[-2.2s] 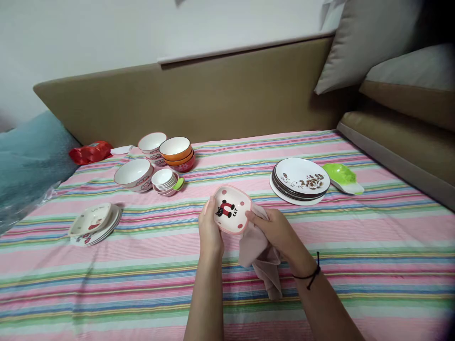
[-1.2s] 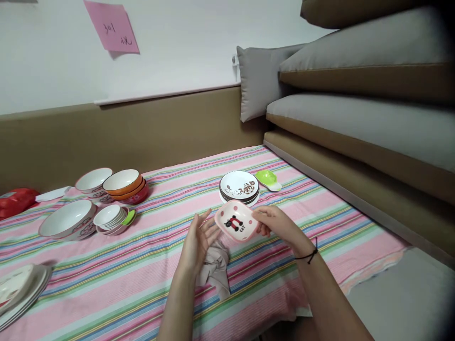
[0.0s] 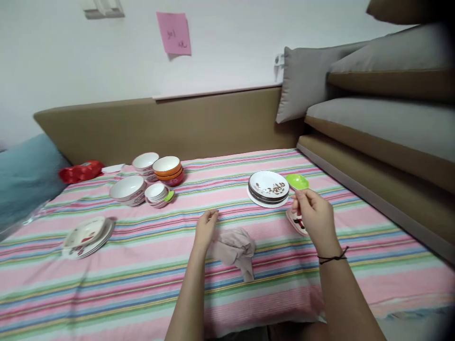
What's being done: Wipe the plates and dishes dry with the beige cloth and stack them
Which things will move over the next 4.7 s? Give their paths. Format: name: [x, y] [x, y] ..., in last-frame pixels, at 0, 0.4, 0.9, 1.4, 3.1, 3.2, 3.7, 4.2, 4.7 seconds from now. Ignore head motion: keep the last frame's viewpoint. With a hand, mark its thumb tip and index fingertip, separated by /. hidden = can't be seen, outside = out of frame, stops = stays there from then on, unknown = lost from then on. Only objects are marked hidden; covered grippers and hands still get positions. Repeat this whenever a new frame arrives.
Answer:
pink square cat dish: [296, 221] [296, 221] hidden hidden hidden hidden [263, 180] stops
cream square bear dish: [85, 234] [85, 234] [85, 234] [83, 250] [186, 213] [185, 214] [176, 217] [179, 214] [182, 213]
left hand: [220, 211]/[221, 212] [166, 226]/[167, 220] [84, 262]/[88, 256] [44, 300]/[43, 298] [174, 210]/[184, 200] [172, 211]/[182, 201] [165, 213]/[173, 203] stops
right hand: [300, 191]/[295, 203] [224, 233]/[219, 227] [132, 273]/[126, 270] [81, 267]/[85, 229] unknown

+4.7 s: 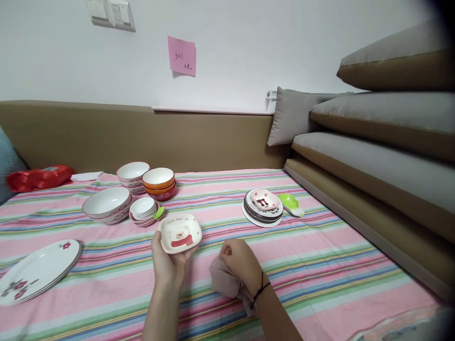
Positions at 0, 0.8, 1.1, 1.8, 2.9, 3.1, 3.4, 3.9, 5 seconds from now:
cream square bear dish: [181, 233] [202, 231] [208, 230] [207, 228] [207, 224] [207, 225] [194, 229] [196, 230] [204, 228]
beige cloth: [227, 279] [231, 274] [237, 264] [241, 256] [239, 268] [240, 273] [240, 249] [238, 269] hidden
left hand: [163, 230]/[173, 217] [184, 231]/[192, 220] [191, 230]/[199, 221] [191, 231]/[202, 220] [188, 225]/[200, 213] [187, 226]/[200, 215] [176, 232]/[192, 220] [180, 231]/[195, 220] [191, 227]/[204, 218]
right hand: [224, 253]/[225, 258] [239, 252]/[236, 248] [238, 228]/[237, 223] [248, 217]/[246, 217] [219, 243]/[218, 244] [228, 236]/[224, 241] [213, 250]/[218, 244] [233, 230]/[230, 233] unknown

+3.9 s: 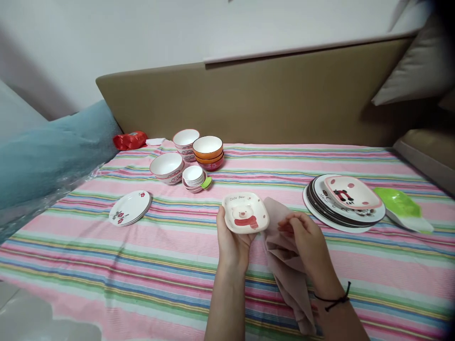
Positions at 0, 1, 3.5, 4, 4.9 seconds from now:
cream square bear dish: [245, 213] [254, 214] [257, 210] [261, 211] [268, 212]
beige cloth: [286, 260] hidden [288, 246] [272, 248] [273, 255]
left hand: [225, 206]/[241, 197] [237, 204]/[254, 198] [239, 197]/[258, 193] unknown

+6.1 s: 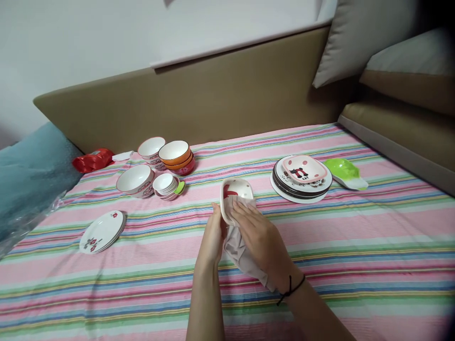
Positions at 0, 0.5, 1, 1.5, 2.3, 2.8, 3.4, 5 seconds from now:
cream square bear dish: [236, 199] [238, 202] [231, 205] [236, 202] [231, 200] [228, 204] [230, 203] [225, 203]
beige cloth: [240, 244] [242, 252] [244, 250] [245, 250] [240, 250] [239, 247] [239, 244] [237, 223]
left hand: [217, 199]/[236, 198] [230, 204]/[228, 192] [218, 199]/[235, 199] [225, 204]/[229, 194] [220, 202]/[225, 194] [216, 205]/[223, 200] [216, 206]/[221, 208] [209, 204]/[222, 201]
right hand: [242, 222]/[227, 210] [234, 226]/[231, 203] [236, 230]/[222, 217] [240, 222]/[233, 213] [231, 229]/[221, 214] [235, 231]/[220, 216] [235, 232]/[219, 215] [216, 248]/[211, 213]

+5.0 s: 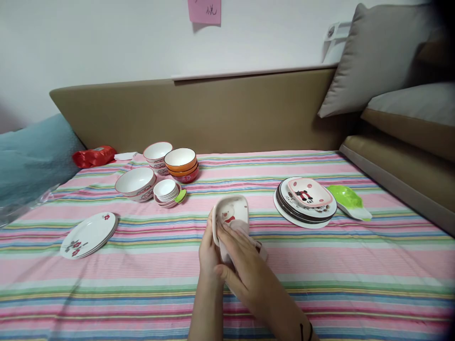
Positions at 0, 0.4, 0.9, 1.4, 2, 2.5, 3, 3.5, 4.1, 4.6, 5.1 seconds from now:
cream square bear dish: [231, 218] [230, 219] [244, 221] [235, 217] [235, 215] [231, 214] [229, 213] [232, 214] [249, 213] [244, 240] [249, 243]
beige cloth: [243, 242] [235, 256] [251, 246] [244, 261] [241, 267] [241, 266] [244, 256] [243, 269] [256, 274] [242, 289] [258, 311]
left hand: [215, 217]/[228, 215] [213, 218]/[230, 215] [220, 218]/[232, 214] [218, 216]/[228, 204] [217, 216]/[230, 212] [217, 218]/[226, 211] [215, 218]/[221, 206] [220, 218]/[219, 201] [244, 225]/[237, 205] [231, 235]/[253, 240] [243, 244]/[242, 227]
right hand: [218, 268]/[217, 227] [226, 253]/[215, 233] [217, 273]/[224, 222] [225, 255]/[222, 224] [230, 252]/[224, 233] [225, 254]/[221, 227] [225, 258]/[219, 228] [229, 255]/[220, 227] [255, 230]/[253, 240] [238, 282]/[231, 246] [258, 273]/[242, 255]

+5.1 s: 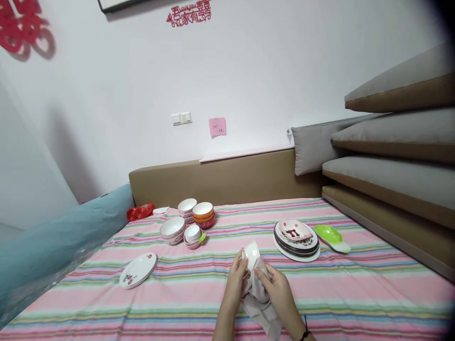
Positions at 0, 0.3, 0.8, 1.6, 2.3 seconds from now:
cream square bear dish: [251, 256] [247, 250] [248, 246] [255, 248] [249, 249]
beige cloth: [259, 298] [251, 285] [256, 286] [257, 287] [254, 282]
left hand: [247, 255]/[248, 250] [242, 248]/[250, 250] [247, 247]/[249, 246] [243, 247]/[257, 248] [238, 250]/[252, 246]
right hand: [254, 267]/[248, 267] [249, 268]/[244, 258] [248, 264]/[242, 262] [249, 267]/[248, 246] [254, 271]/[247, 251]

